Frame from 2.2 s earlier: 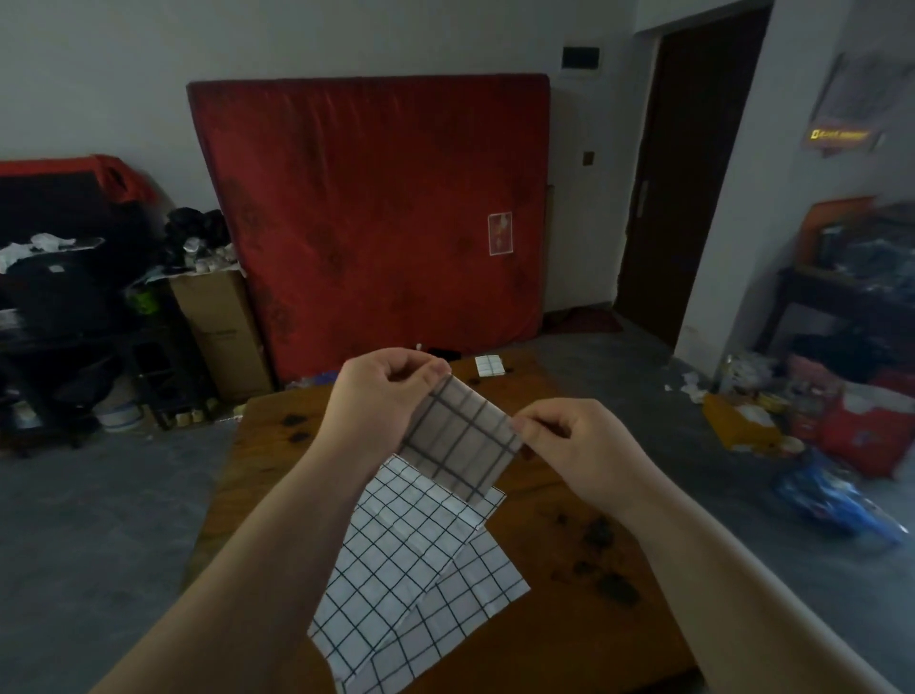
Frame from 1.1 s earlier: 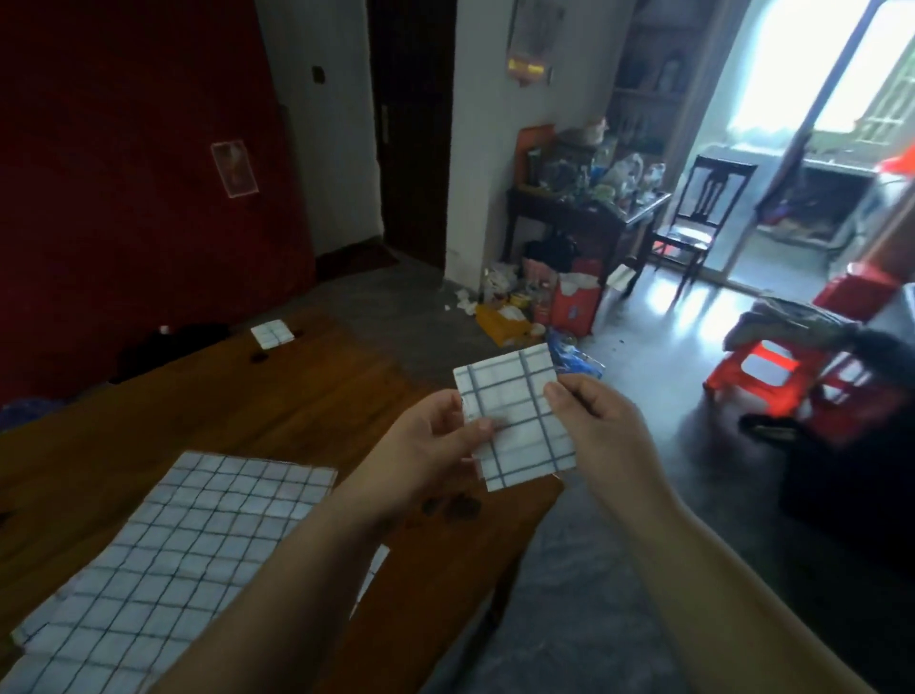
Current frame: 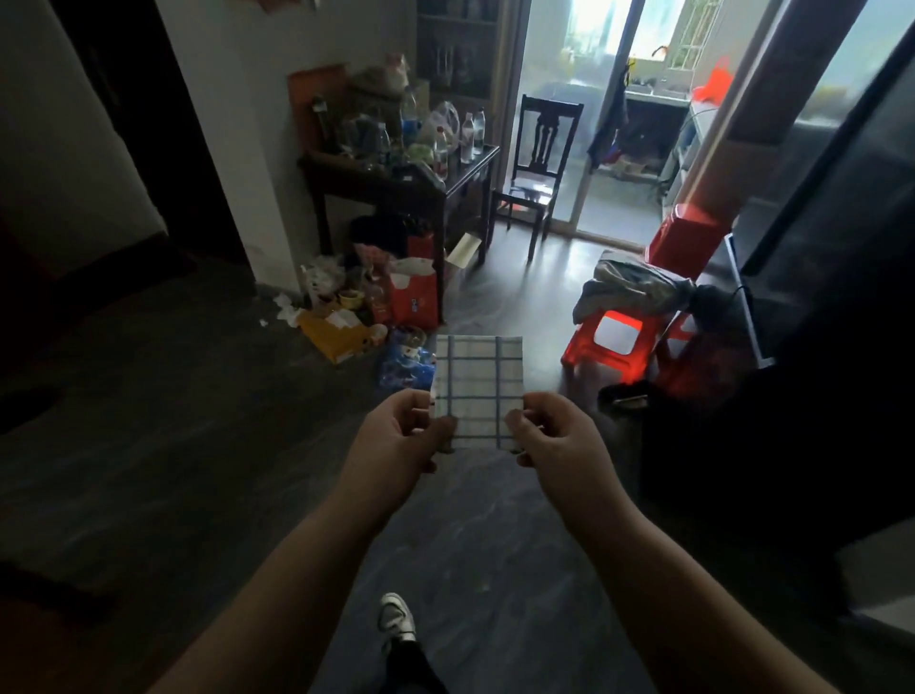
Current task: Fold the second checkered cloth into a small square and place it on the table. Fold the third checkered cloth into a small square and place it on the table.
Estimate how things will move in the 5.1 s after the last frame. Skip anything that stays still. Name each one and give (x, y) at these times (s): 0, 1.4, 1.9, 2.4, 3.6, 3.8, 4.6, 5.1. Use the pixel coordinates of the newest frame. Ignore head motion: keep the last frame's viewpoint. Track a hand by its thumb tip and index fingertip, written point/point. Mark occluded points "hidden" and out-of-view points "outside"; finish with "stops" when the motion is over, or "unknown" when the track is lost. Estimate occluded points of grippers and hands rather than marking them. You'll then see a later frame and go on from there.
small folded checkered cloth: (478, 392) outside outside outside outside outside outside outside
left hand: (451, 415)/(449, 404) outside outside outside outside outside outside outside
right hand: (509, 417)/(505, 414) (21, 143)/(17, 141) outside outside outside outside outside outside

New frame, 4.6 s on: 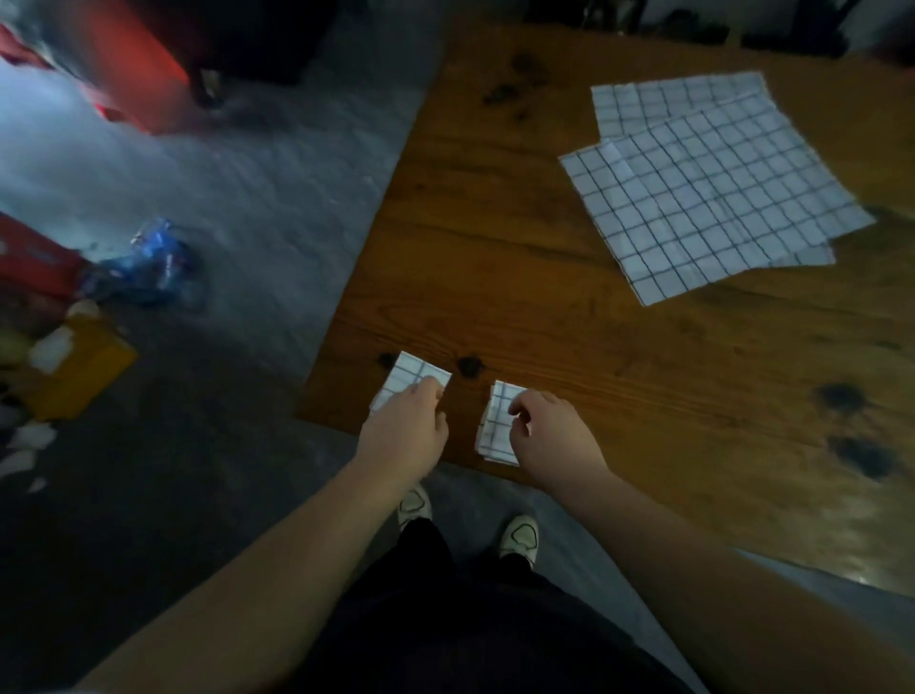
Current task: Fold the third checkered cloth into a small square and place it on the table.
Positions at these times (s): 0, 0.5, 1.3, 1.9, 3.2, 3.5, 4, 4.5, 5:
small folded checkered cloth: (503, 424) (520, 405) stops
white checkered cloth: (718, 193) (718, 193) (718, 193) (718, 193) (718, 193) (718, 193) (718, 193) (718, 193) (691, 191)
left hand: (444, 410)/(442, 390) (131, 399)/(114, 353) outside outside outside outside outside outside (743, 89)/(753, 117)
right hand: (516, 417)/(508, 410) (165, 379)/(157, 332) outside outside outside outside outside outside/(700, 5) (723, 74)/(723, 104)

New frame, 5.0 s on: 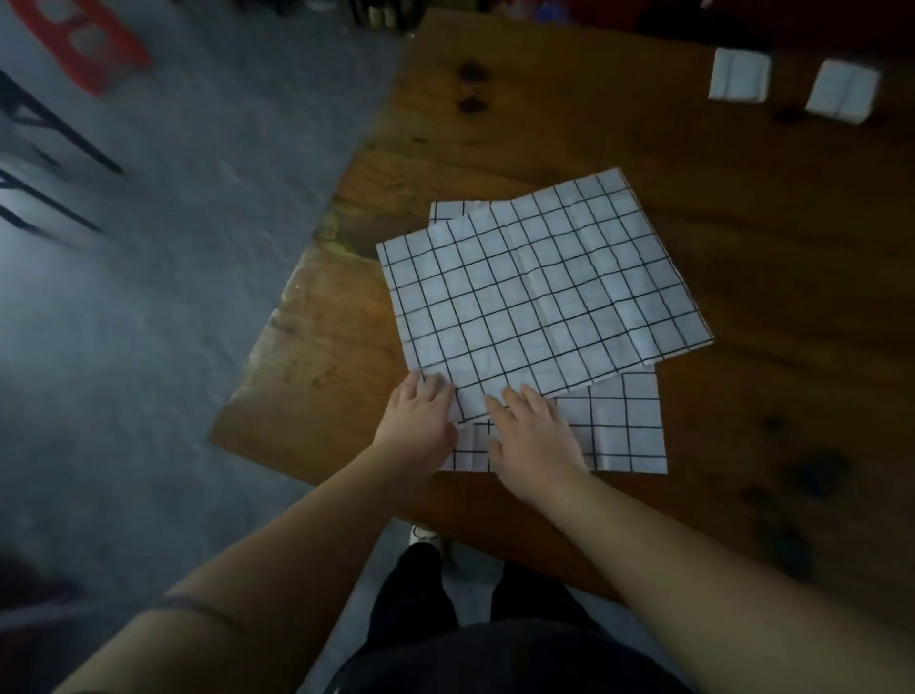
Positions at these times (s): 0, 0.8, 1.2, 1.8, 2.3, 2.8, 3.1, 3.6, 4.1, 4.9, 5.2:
white checkered cloth: (540, 293) (506, 335) (488, 385) (468, 415) (480, 377) (507, 356) (503, 357) (498, 357) stops
left hand: (456, 418)/(449, 378) (402, 428)/(424, 382) (373, 514)/(403, 463) (331, 490)/(346, 489) (353, 373)/(366, 362) (438, 269)/(443, 240) (427, 320)/(446, 286) (443, 454)/(463, 405) (394, 424)/(395, 372) (374, 413)/(388, 370) (422, 418)/(454, 390)
right hand: (489, 432)/(491, 390) (492, 502)/(511, 456) (498, 564)/(517, 523) (531, 597)/(519, 577) (608, 486)/(600, 472) (620, 346)/(626, 335) (584, 388)/(601, 355) (459, 458)/(479, 415) (532, 496)/(577, 462) (546, 493)/(573, 456) (481, 427)/(484, 412)

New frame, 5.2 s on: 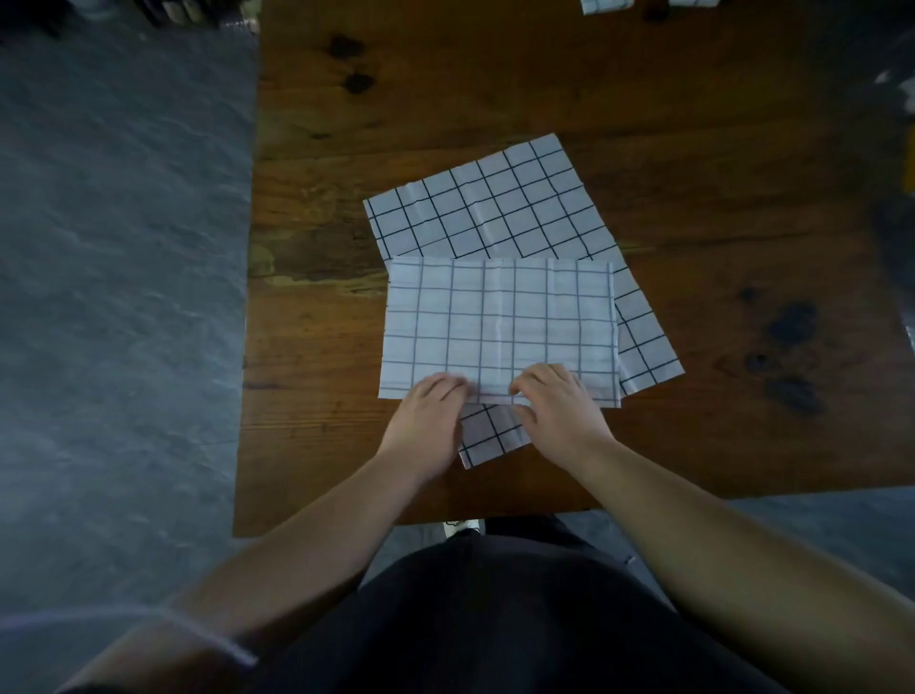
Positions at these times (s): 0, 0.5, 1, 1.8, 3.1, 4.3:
white checkered cloth: (500, 331) (498, 330) (484, 334) (704, 261) hidden hidden
left hand: (455, 417)/(473, 377) (478, 404)/(480, 384) (462, 370)/(465, 365) (794, 58)/(801, 76) unknown
right hand: (516, 401)/(511, 386) (511, 389)/(507, 388) (506, 388)/(504, 365) outside unknown

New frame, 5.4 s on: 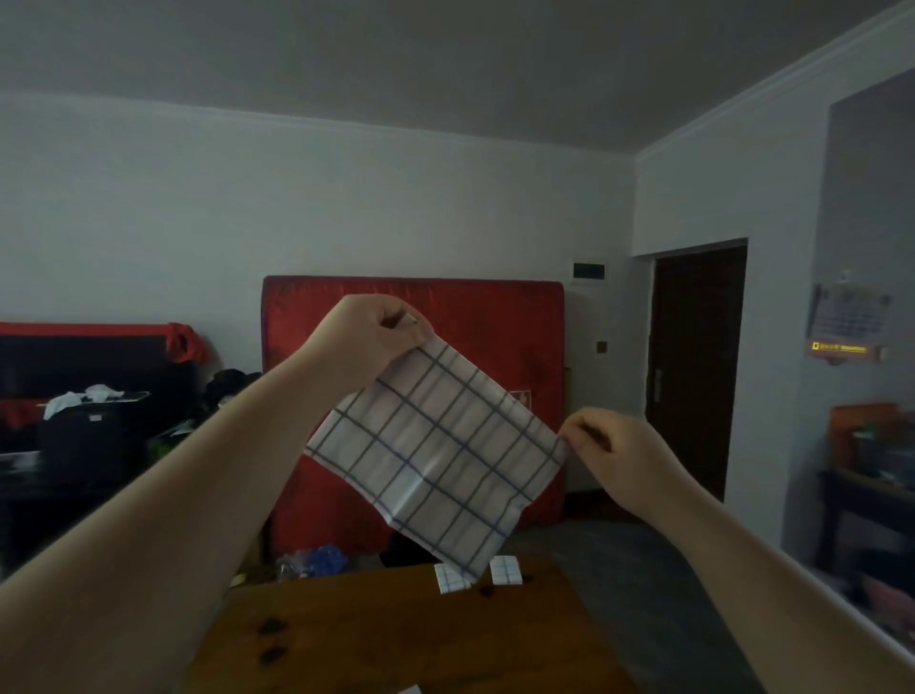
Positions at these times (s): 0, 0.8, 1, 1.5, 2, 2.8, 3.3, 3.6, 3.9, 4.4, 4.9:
white checkered cloth: (435, 451) (490, 515) (495, 496) (438, 517) (469, 526) (447, 577) (440, 569) (436, 598) (442, 604) (421, 578) (461, 615)
left hand: (425, 325)/(432, 331) (439, 356)/(449, 367) (454, 425)/(456, 429) (398, 420)/(406, 423) (402, 456)/(404, 470) (397, 518)/(399, 513) (394, 510)/(398, 513) (417, 511)/(421, 517) (434, 515)/(429, 502) (397, 500)/(397, 510) (465, 552)/(465, 557)
right hand: (565, 432)/(557, 443) (512, 398)/(500, 422) (519, 398)/(505, 425) (501, 476)/(481, 472) (533, 462)/(513, 462) (509, 520)/(498, 516) (503, 530)/(497, 533) (456, 539)/(447, 544) (453, 533)/(447, 548) (499, 539)/(491, 548) (500, 521)/(497, 536)

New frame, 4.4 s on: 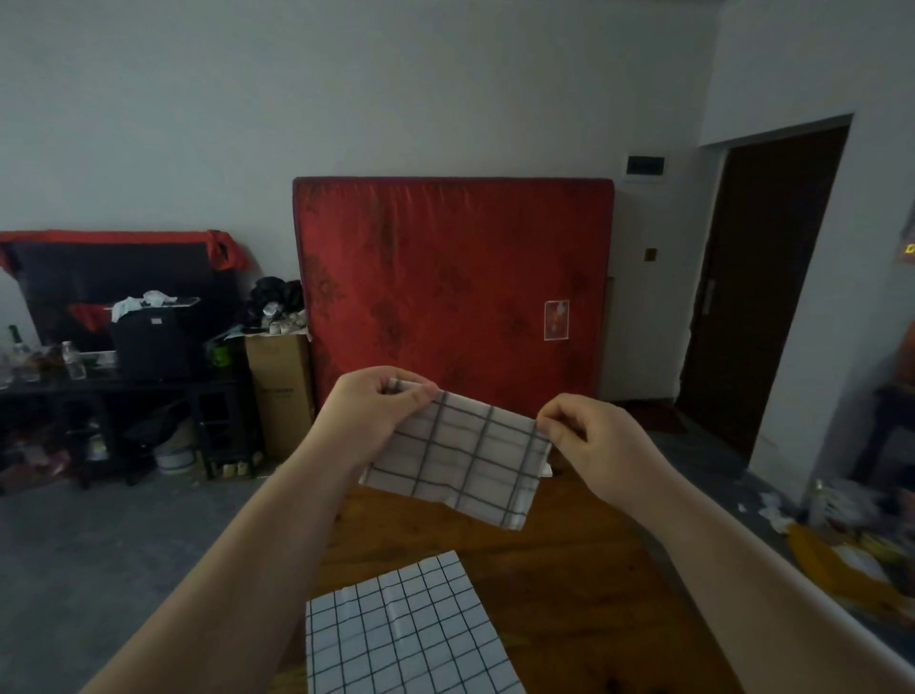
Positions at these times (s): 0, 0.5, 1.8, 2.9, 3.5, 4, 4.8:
white checkered cloth: (459, 455) (499, 489) (510, 482) (502, 453) (509, 485) (491, 480) (492, 489)
left hand: (435, 383)/(435, 393) (503, 434)/(503, 439) (519, 395)/(520, 391) (464, 400)/(475, 420) (441, 431)/(467, 433) (455, 426)/(468, 421) (482, 439)/(483, 437)
right hand: (538, 424)/(530, 431) (541, 405)/(537, 419) (533, 400)/(524, 412) (530, 437)/(518, 426) (560, 454)/(528, 451) (550, 446)/(518, 435) (493, 441)/(482, 443)

